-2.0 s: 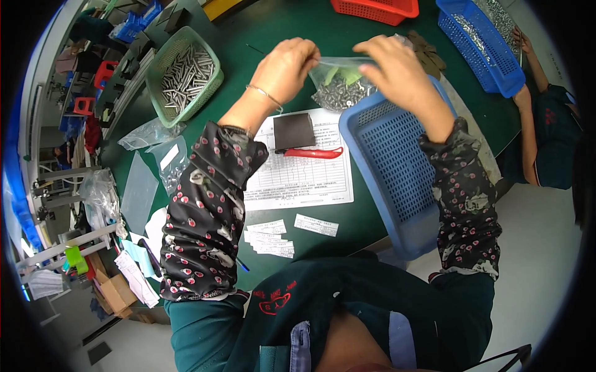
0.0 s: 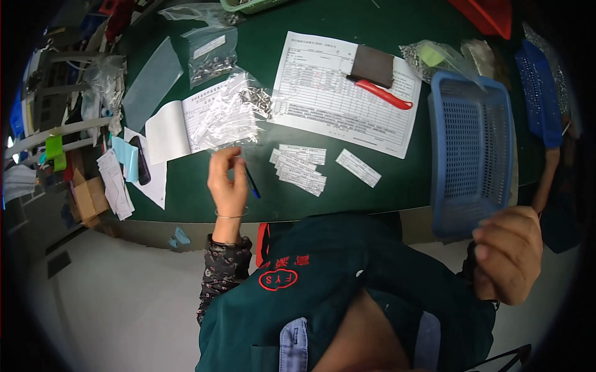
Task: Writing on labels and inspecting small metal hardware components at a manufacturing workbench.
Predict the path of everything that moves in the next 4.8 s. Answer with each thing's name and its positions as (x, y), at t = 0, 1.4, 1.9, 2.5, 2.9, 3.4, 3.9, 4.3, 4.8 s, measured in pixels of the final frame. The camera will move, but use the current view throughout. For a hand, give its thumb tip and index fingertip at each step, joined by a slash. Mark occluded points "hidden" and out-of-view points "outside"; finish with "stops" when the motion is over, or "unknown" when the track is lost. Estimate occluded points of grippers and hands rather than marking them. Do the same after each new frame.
clear zip bag of small screws: (237, 108) (237, 108) (185, 145) (214, 215) (213, 213) (215, 206) (209, 214) (222, 209) (230, 207)
left hand: (242, 158)/(239, 149) (210, 175)/(215, 169) (182, 162)/(162, 133) (207, 221)/(200, 218) (209, 234)/(201, 231) (204, 227)/(200, 226) (195, 220)/(191, 220) (192, 221)/(187, 218) (207, 217)/(201, 213)
right hand: (487, 252)/(488, 237) (252, 159)/(243, 142) (203, 144)/(197, 133) (220, 222)/(218, 203) (214, 236)/(218, 238) (213, 232)/(220, 234) (223, 225)/(228, 226) (245, 221)/(251, 219) (260, 219)/(265, 215)

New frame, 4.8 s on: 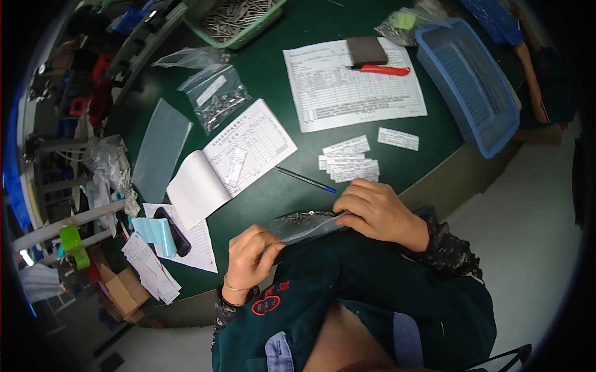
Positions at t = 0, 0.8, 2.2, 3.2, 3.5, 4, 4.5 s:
clear zip bag of small screws: (303, 226) (267, 193) hidden hidden hidden hidden hidden
white paper label: (399, 139) (406, 126) hidden hidden hidden hidden hidden
left hand: (282, 247)/(275, 245) (228, 188)/(220, 187) (212, 308)/(207, 306) (197, 342)/(197, 341) (201, 344)/(201, 343) (185, 351)/(185, 351) (169, 344)/(170, 344)
right hand: (340, 221)/(345, 212) (420, 136)/(422, 123) unknown

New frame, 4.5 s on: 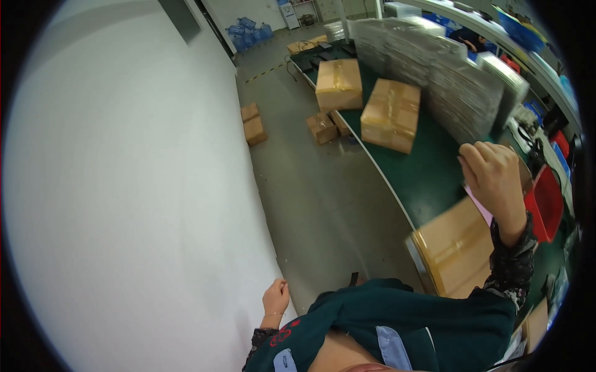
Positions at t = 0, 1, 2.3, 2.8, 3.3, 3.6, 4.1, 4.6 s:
orange and blue tape dispenser: hidden outside outside outside outside (288, 40) (261, 121) (311, 243)
left hand: (285, 286)/(283, 285) (274, 98)/(274, 98) (274, 65)/(274, 67) (283, 67)/(282, 69) (298, 53)/(298, 52) (309, 46)/(315, 50) (294, 129)/(295, 133) (359, 253)/(359, 252)
right hand: (464, 159)/(470, 158) (350, 25)/(353, 25) outside outside (327, 15)/(336, 9) (290, 57)/(303, 58) (258, 134)/(268, 142) (286, 241)/(310, 244)

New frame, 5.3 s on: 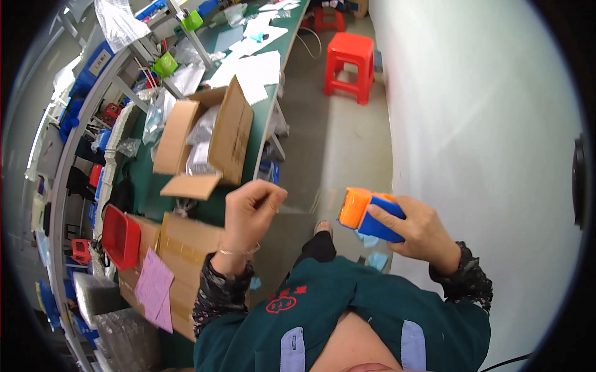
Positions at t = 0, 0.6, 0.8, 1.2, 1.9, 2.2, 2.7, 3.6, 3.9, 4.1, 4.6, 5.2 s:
orange and blue tape dispenser: (371, 214) (382, 68) (366, 43) (323, 17) outside outside (269, 5) stops
white paper label: hidden (292, 4) (292, 4) (292, 4) (292, 4) (292, 4) (296, 7) (303, 12) (283, 11) (282, 23) (278, 25) (274, 12)
strip of clear tape: (310, 201) (343, 55) (332, 39) (308, 22) (280, 5) (270, 10) (274, 1) (273, 8) (276, 10) (278, 10) (279, 9) outside
left hand: (283, 191)/(281, 194) (323, 45)/(320, 46) (316, 30)/(316, 33) (318, 15)/(316, 12) (277, 8)/(275, 5) (269, 11)/(268, 9) (273, 1)/outside (271, 8)/(271, 8) (274, 10)/(274, 9) (276, 10)/(276, 9) (277, 10)/(277, 9) outside
right hand: (393, 234)/(374, 206) (396, 88)/(389, 65) (384, 63)/(369, 41) (335, 30)/(323, 17) (318, 6)/outside (304, 0)/outside (277, 7)/(270, 8) (305, 8)/(303, 6) (287, 5)/(284, 6) (279, 17)/(278, 18) (279, 20)/(277, 21) (282, 4)/(283, 8)

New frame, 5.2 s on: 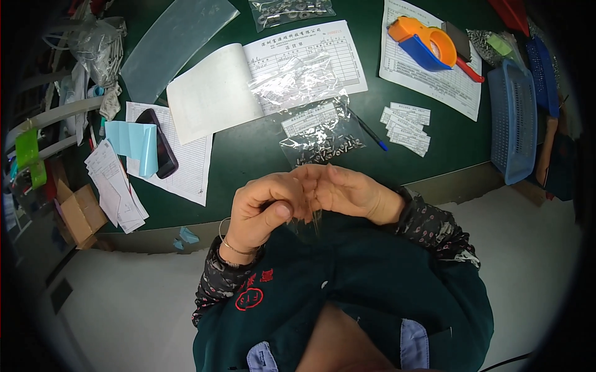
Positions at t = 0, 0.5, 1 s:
strip of clear tape: (308, 221) (315, 216) (320, 209)
left hand: (290, 210)/(292, 214) (297, 199)/(300, 206) (309, 193)/(310, 200)
right hand: (326, 166)/(286, 185) (316, 190)/(300, 194) (325, 185)/(319, 188)

